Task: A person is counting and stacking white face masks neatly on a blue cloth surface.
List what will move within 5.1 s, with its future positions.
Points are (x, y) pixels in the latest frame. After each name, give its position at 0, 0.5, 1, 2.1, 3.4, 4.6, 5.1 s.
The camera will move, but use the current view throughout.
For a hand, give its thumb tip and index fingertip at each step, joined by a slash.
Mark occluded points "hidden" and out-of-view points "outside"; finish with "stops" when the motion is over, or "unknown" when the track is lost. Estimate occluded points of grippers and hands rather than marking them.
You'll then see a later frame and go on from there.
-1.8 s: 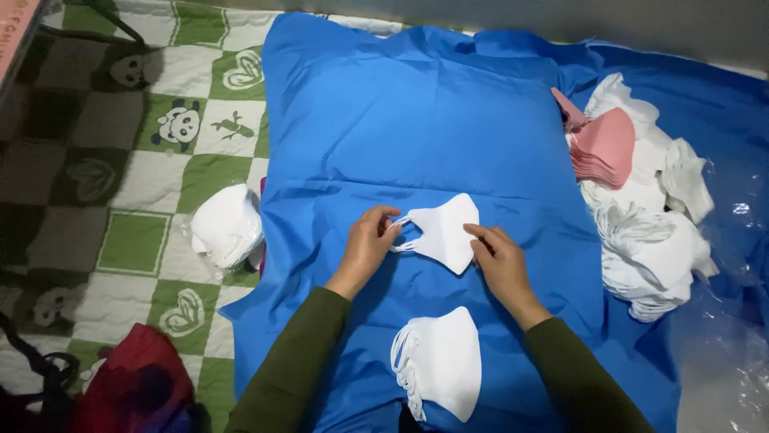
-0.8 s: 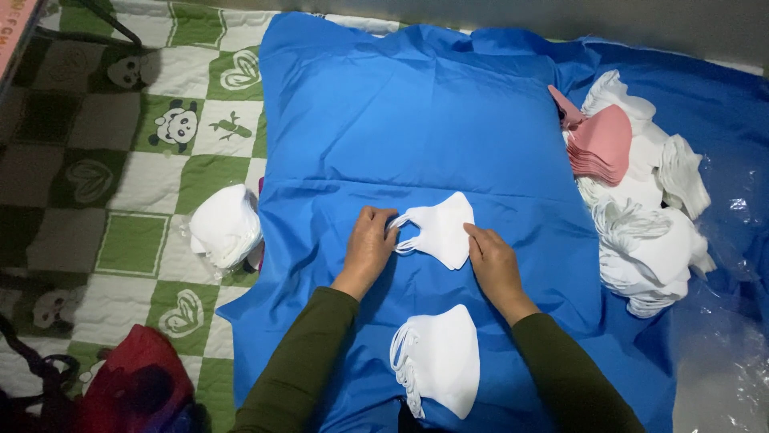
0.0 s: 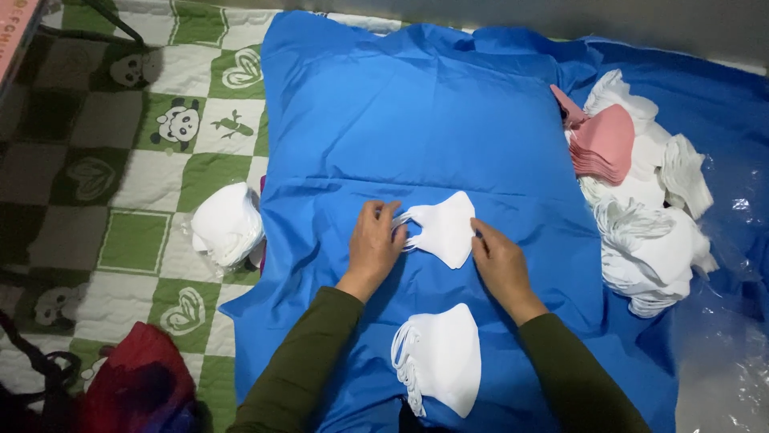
white face mask: (448, 358) (448, 358) (450, 361) (453, 234) (446, 230) stops
white face mask: hidden hidden hidden (449, 361) (449, 361) (451, 361) (439, 314)
left hand: (403, 231)/(400, 211) (437, 332)/(439, 314) (438, 332)/(438, 316) (400, 231)/(397, 217) (399, 236)/(393, 214) (433, 325)/(437, 313) (422, 295)/(424, 295)
right hand: (476, 237)/(472, 219) (480, 276)/(472, 259) (478, 277)/(462, 266) (483, 250)/(498, 215) (470, 244)/(465, 223) (468, 256)/(458, 237) (452, 294)/(449, 268)

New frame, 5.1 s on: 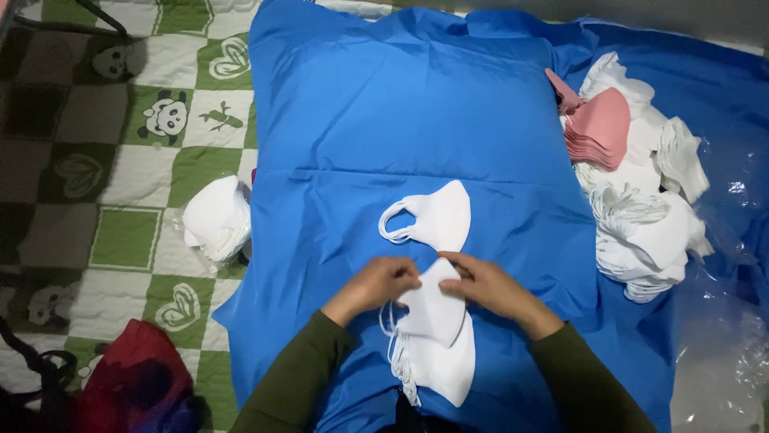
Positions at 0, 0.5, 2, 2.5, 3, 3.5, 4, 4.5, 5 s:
white face mask: (433, 303) (449, 228) (440, 218) (441, 217) (441, 217) (441, 217) (441, 217) hidden hidden
white face mask: hidden (444, 350) (444, 350) (444, 350) (442, 351) (433, 352) (437, 288) (448, 216) (440, 217)
left hand: (415, 284)/(417, 284) (397, 229)/(392, 213) (392, 217)/(390, 202) (431, 334)/(432, 303) (422, 319)/(423, 316) (426, 325)/(419, 319) (412, 274)/(413, 270) (402, 225)/(403, 207) (394, 219)/(393, 200)
right hand: (446, 283)/(442, 257) (470, 249)/(479, 216) (463, 234)/(461, 213) (477, 228)/(475, 209) (460, 255)/(453, 239) (463, 273)/(448, 261) (453, 295)/(448, 263) (473, 235)/(479, 201) (464, 234)/(463, 208)

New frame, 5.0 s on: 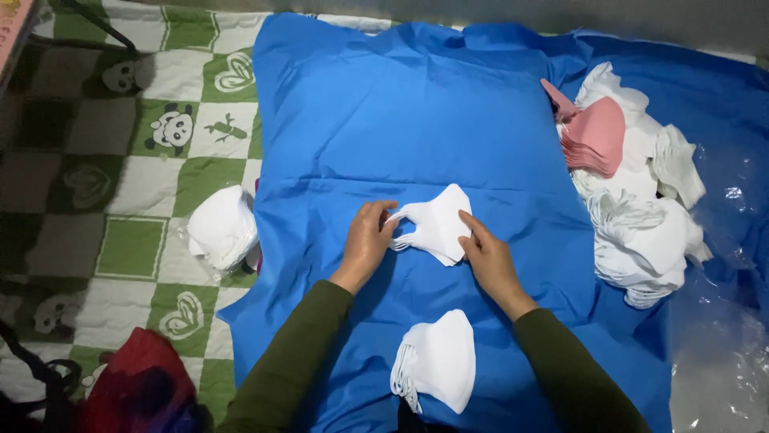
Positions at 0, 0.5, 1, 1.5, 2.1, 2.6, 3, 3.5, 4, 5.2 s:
white face mask: (446, 360) (446, 360) (446, 360) (446, 360) (445, 360) (442, 310) (447, 292) (456, 238) (442, 221) (440, 222)
left hand: (395, 224)/(394, 206) (391, 225)/(394, 207) (392, 224)/(393, 209) (414, 249)/(415, 230) (426, 336)/(430, 326) (426, 294)/(429, 288) (428, 276)/(426, 274) (407, 242)/(405, 238) (393, 226)/(390, 214) (401, 227)/(389, 198)
right hand: (465, 239)/(463, 213) (462, 239)/(462, 216) (460, 242)/(461, 216) (480, 234)/(482, 208) (463, 297)/(454, 275) (465, 299)/(454, 273) (465, 283)/(463, 260) (479, 247)/(480, 226) (469, 224)/(469, 198) (467, 225)/(464, 205)

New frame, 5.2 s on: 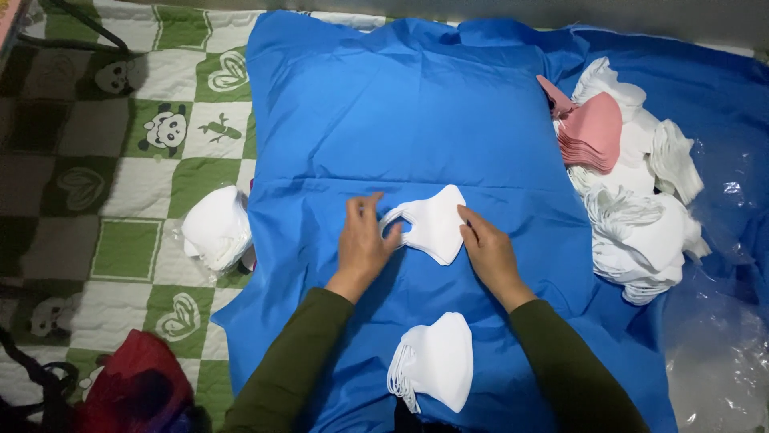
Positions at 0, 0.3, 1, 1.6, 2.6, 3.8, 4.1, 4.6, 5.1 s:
white face mask: (443, 361) (443, 361) (429, 352) (428, 292) (444, 224) stops
white face mask: hidden hidden hidden hidden (432, 353) (432, 353) (432, 353) (432, 353) (429, 316)
left hand: (398, 229)/(385, 200) (436, 330)/(436, 303) (427, 319)/(425, 320) (414, 271)/(413, 263) (392, 224)/(392, 212) (390, 227)/(387, 209) (391, 227)/(387, 210) (434, 319)/(424, 307) (419, 286)/(420, 285)
right hand: (464, 226)/(461, 207) (476, 235)/(473, 211) (457, 277)/(448, 264) (459, 291)/(451, 261) (475, 229)/(465, 212) (465, 231)/(459, 213) (464, 232)/(460, 214) (487, 228)/(480, 213) (454, 272)/(453, 236)

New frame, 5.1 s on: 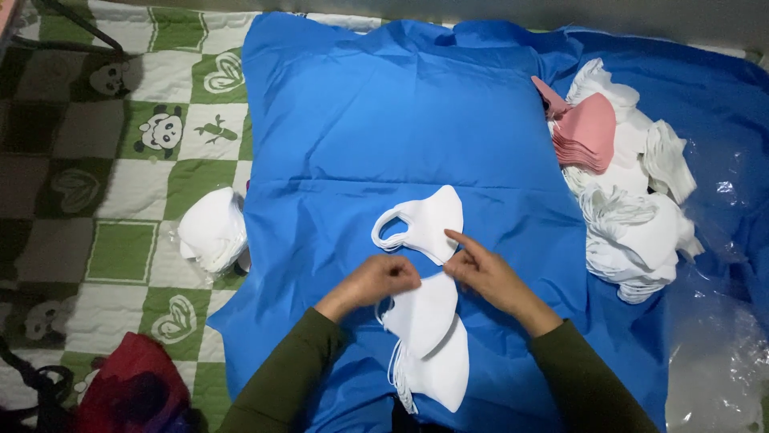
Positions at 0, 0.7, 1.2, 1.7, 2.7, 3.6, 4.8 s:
white face mask: (424, 314) (441, 227) (437, 222) (434, 221) (434, 221) (434, 221) hidden
white face mask: hidden (437, 360) (437, 360) (437, 360) (439, 363) (430, 301) (435, 224)
left hand: (413, 285)/(415, 283) (392, 235)/(387, 218) (385, 224)/(382, 215) (385, 225)/(385, 217) (434, 340)/(438, 318) (413, 284)/(416, 278) (387, 225)/(388, 211)
right hand: (449, 269)/(448, 234) (469, 242)/(475, 207) (464, 230)/(459, 207) (461, 232)/(453, 213) (470, 232)/(466, 212) (446, 263)/(439, 245) (459, 234)/(457, 211)

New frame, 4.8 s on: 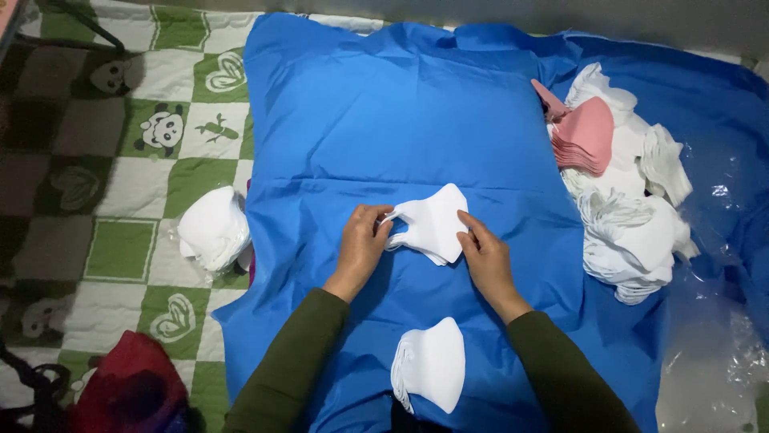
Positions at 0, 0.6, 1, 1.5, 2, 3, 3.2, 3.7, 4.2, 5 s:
white face mask: (436, 363) (436, 363) (436, 363) (436, 363) (436, 363) (426, 328) (425, 328) (434, 337) (437, 252) (434, 223)
left hand: (389, 225)/(391, 210) (388, 225)/(390, 209) (391, 227)/(389, 208) (386, 224)/(384, 207) (437, 331)/(439, 301) (414, 298)/(423, 292) (412, 298)/(423, 292) (425, 321)/(428, 313) (406, 261)/(406, 237) (388, 218)/(389, 203)
right hand: (461, 234)/(459, 212) (456, 234)/(453, 217) (448, 241)/(454, 218) (449, 242)/(454, 216) (468, 251)/(466, 225) (452, 289)/(443, 282) (451, 293)/(443, 286) (452, 302)/(449, 302) (464, 269)/(465, 233) (460, 229)/(453, 208)

